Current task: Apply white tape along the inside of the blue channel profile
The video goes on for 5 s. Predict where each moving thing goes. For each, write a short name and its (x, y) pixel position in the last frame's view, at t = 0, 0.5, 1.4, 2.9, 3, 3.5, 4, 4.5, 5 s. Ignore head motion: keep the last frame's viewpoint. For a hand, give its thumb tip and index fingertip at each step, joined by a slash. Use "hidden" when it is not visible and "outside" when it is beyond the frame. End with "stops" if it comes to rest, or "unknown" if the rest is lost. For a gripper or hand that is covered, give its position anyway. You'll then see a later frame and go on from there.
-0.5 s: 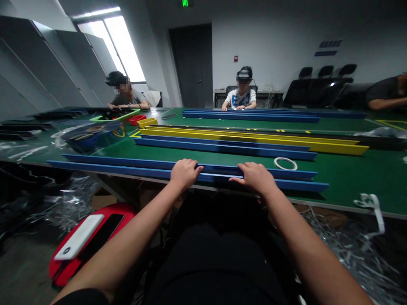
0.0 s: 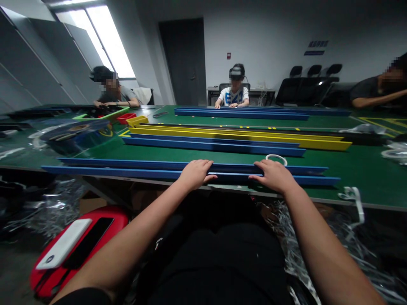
long blue channel profile: (193, 172) (199, 172) (229, 180) (222, 175) (222, 174) (217, 170) (211, 165) stops
left hand: (217, 177)/(213, 163) (156, 168)/(156, 161) (179, 168)/(179, 166) (180, 163)/(180, 163) (181, 162)/(181, 162) (182, 159)/(182, 160) (184, 156)/(182, 159) stops
right hand: (251, 176)/(254, 164) (223, 176)/(232, 165) (257, 188)/(264, 176) (255, 181)/(262, 170) (255, 179)/(261, 169) (258, 169)/(260, 166) (255, 162)/(257, 161) (258, 160)/(259, 158) (286, 168)/(286, 161)

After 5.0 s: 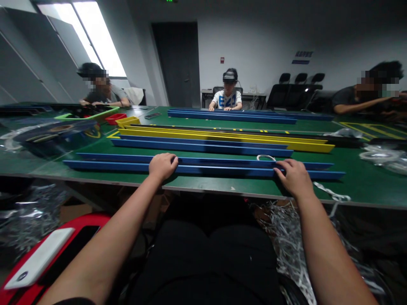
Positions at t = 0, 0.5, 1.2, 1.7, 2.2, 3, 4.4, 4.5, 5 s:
long blue channel profile: (204, 167) (203, 167) (207, 169) (208, 171) (206, 178) (205, 178) (212, 175) (215, 175) (220, 175)
left hand: (178, 158)/(175, 160) (178, 159)/(175, 161) (176, 160)/(174, 160) (175, 161)/(175, 162) (173, 165)/(173, 165) (172, 166)/(173, 165) (179, 171)/(179, 162) (180, 173)/(179, 162) (186, 173)/(182, 162)
right hand: (277, 169)/(277, 163) (262, 172)/(263, 161) (249, 174)/(257, 161) (251, 176)/(258, 164) (254, 187)/(263, 173) (254, 188)/(263, 175) (212, 180)/(218, 167) (205, 180)/(212, 166) (207, 178)/(217, 167)

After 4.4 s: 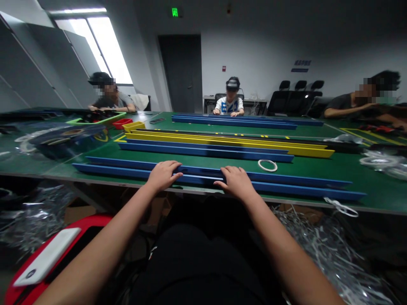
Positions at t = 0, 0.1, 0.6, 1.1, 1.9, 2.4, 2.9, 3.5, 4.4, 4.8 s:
long blue channel profile: (214, 178) (218, 178) (223, 178) (228, 178) (220, 178) stops
black smartphone: hidden hidden hidden hidden (79, 240) (80, 242) (103, 214) (162, 193) (206, 207) (207, 207)
left hand: (183, 174)/(183, 165) (184, 176)/(183, 165) (189, 176)/(186, 165) (186, 179)/(187, 168) (94, 244)/(93, 230) (92, 245)/(83, 233) (115, 219)/(106, 208) (167, 197)/(159, 179) (202, 213)/(202, 196) (201, 213)/(202, 195)
right hand: (215, 183)/(221, 170) (208, 183)/(215, 169) (210, 180)/(219, 171) (201, 181)/(204, 172) (97, 242)/(93, 241) (95, 252)/(98, 248) (121, 213)/(101, 225) (185, 190)/(164, 196) (220, 205)/(203, 207) (222, 204)/(204, 206)

